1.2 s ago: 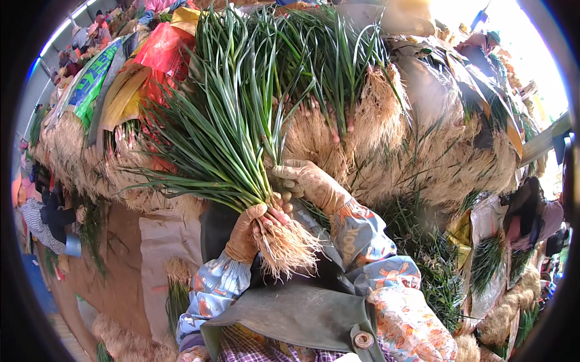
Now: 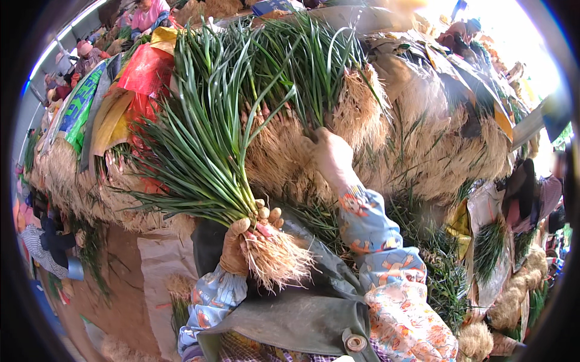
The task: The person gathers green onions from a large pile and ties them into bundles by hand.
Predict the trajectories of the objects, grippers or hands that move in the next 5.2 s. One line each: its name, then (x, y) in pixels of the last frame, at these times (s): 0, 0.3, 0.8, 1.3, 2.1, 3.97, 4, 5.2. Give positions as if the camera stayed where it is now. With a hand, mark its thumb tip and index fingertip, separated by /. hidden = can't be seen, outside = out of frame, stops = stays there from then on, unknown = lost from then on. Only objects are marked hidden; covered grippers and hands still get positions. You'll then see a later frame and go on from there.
bunch of green onions: (227, 192) (242, 189) (221, 195) (224, 192) (238, 190) (232, 204) (233, 205) (386, 237)
single green onion: hidden (322, 114) (322, 114) (322, 111) (326, 139) hidden hidden hidden
left hand: (244, 220)/(260, 201) (258, 215)/(271, 223) (232, 225)/(250, 206) (239, 221)/(260, 200) (244, 221)/(267, 197) (231, 236)/(259, 216) (232, 236)/(262, 218) (280, 243)/(280, 244)
right hand: (313, 137)/(318, 135) (277, 181)/(284, 179) (304, 180)/(309, 180) (320, 115)/(325, 120) (338, 159)/(340, 159) (308, 212)/(294, 192) (294, 198)/(275, 171) (383, 245)/(389, 215)

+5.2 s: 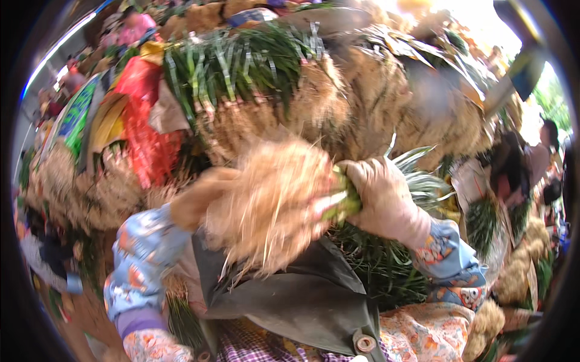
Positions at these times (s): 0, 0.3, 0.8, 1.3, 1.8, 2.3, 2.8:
bunch of green onions: (349, 192) (350, 149) (272, 187) (269, 189) (268, 190) (274, 190) (279, 192)
left hand: (247, 205)/(249, 209) (196, 200)/(195, 176) (257, 163)/(263, 151) (258, 166)/(250, 147) (239, 166)/(247, 148) (262, 166)/(256, 151) (270, 178)/(280, 165)
right hand: (348, 201)/(347, 169) (339, 147)/(348, 135) (259, 189)/(267, 145) (265, 179)/(264, 140) (287, 144)/(289, 146) (262, 155)/(259, 151) (218, 159)/(210, 141)

